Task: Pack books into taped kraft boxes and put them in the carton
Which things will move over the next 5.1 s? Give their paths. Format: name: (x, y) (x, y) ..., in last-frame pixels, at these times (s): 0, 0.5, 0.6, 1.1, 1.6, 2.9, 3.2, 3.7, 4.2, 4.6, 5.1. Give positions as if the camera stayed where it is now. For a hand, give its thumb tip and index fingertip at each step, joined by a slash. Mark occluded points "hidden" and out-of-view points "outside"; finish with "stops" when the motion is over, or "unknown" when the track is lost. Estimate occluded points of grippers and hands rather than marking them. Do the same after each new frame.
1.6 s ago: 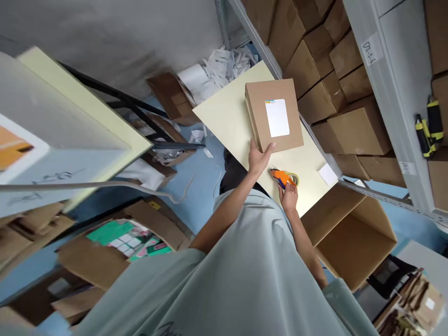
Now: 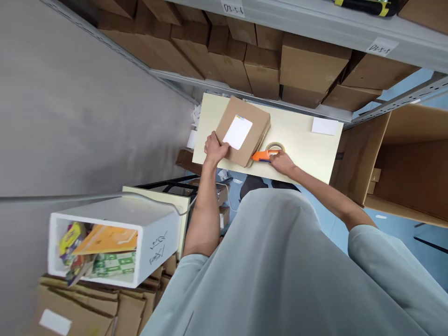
taped kraft box: (242, 132) (247, 141) (248, 142) (250, 143) (228, 140) (244, 142) (240, 144) (199, 178) hidden hidden (226, 146)
orange and blue tape dispenser: (268, 154) (261, 172) (268, 172) (302, 151) (261, 165) (285, 142) (278, 148) (287, 81) outside outside hidden
left hand: (229, 144)/(219, 132) (235, 137)/(223, 127) (236, 137)/(225, 127) (237, 138)/(228, 128) (246, 135)/(247, 128) (270, 167)/(268, 166) (270, 166)/(270, 166) (273, 135)/(275, 116) (263, 38)/outside (275, 81)/(277, 44) (263, 158)/(264, 147)
right hand: (272, 161)/(270, 157) (264, 180)/(265, 173) (271, 182)/(272, 175) (302, 159)/(307, 155) (267, 168)/(264, 165) (286, 151)/(288, 146) (275, 155)/(276, 155) (279, 92)/(287, 84) outside outside (295, 2)/(296, 16)

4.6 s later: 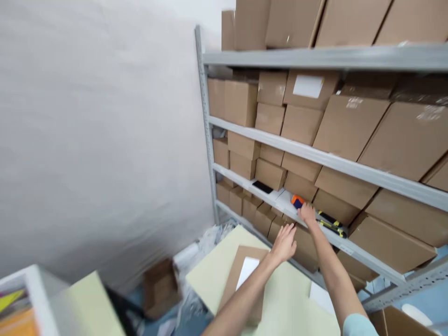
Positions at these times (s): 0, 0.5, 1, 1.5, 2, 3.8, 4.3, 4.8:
taped kraft box: (243, 282) (261, 268) (258, 274) (265, 273) (263, 274) (264, 285) (262, 286) (261, 280)
left hand: (294, 242)/(297, 228) (270, 303)/(274, 291) (254, 320)/(256, 323) (266, 311)/(267, 309) (267, 315)/(266, 308) (267, 326)/outside (251, 254)/(251, 268) (256, 258)/(254, 259)
right hand: (301, 208)/(303, 205) (306, 218)/(306, 219) (276, 308)/(274, 315) (270, 296)/(272, 301) (281, 297)/(281, 304) unknown

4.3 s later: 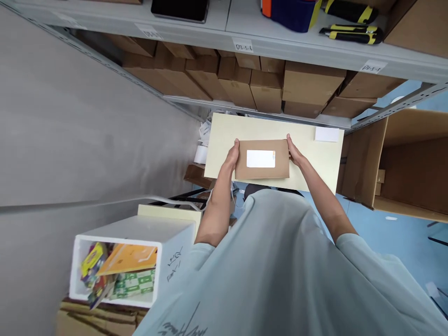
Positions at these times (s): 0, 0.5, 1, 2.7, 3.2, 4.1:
taped kraft box: (262, 160) (263, 160) (272, 161) (281, 156) stops
white adhesive label: (327, 134) (327, 134) (327, 134) (327, 129) (308, 130) (309, 135)
left hand: (237, 136)/(245, 146) (245, 138)/(244, 138) (254, 135)/(254, 136) (330, 131)/(329, 124) (315, 128)/(308, 124) (314, 136)/(305, 126)

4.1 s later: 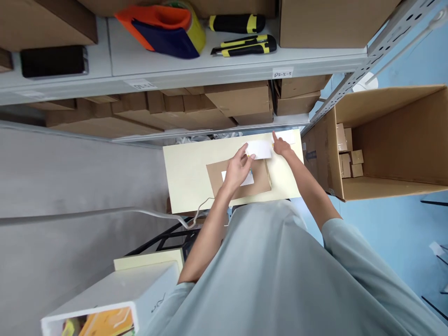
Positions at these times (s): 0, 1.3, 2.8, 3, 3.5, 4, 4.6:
white adhesive label: (258, 149) (240, 183) (166, 202) (148, 205) (143, 227) (142, 218) (191, 184)
label backing paper: hidden hidden (150, 194) (116, 181) hidden hidden hidden
left hand: (254, 155)/(248, 144) (232, 213)/(240, 206) (152, 199)/(160, 200) (95, 187)/(103, 191) unknown
right hand: (273, 144)/(275, 133) (238, 190)/(248, 188) (168, 205)/(191, 206) (162, 212)/(182, 214) (146, 233)/(170, 234) (147, 226)/(170, 225) (196, 207)/(200, 205)

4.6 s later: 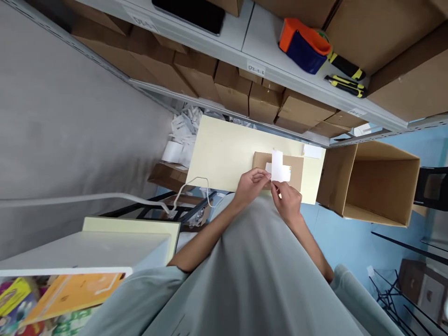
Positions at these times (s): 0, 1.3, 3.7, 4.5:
white adhesive label: (277, 166) (288, 173) (276, 170) (278, 169)
left hand: (273, 175)/(269, 176) (285, 184)/(280, 185) unknown
right hand: (273, 185)/(270, 185) (301, 182)/(299, 185) (288, 165)/(285, 167) (278, 176)/(280, 164)

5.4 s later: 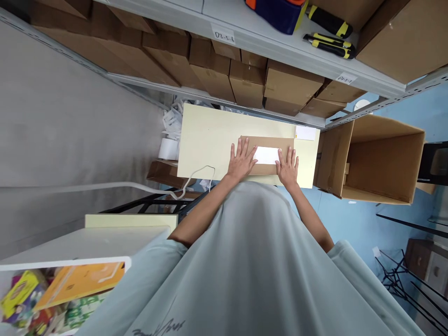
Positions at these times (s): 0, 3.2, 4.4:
taped kraft box: (267, 156) (289, 182) (409, 176)
white adhesive label: (267, 156) (299, 166) (413, 168)
right hand: (276, 161)/(279, 149) (312, 191)/(304, 187) (413, 193)/(404, 189)

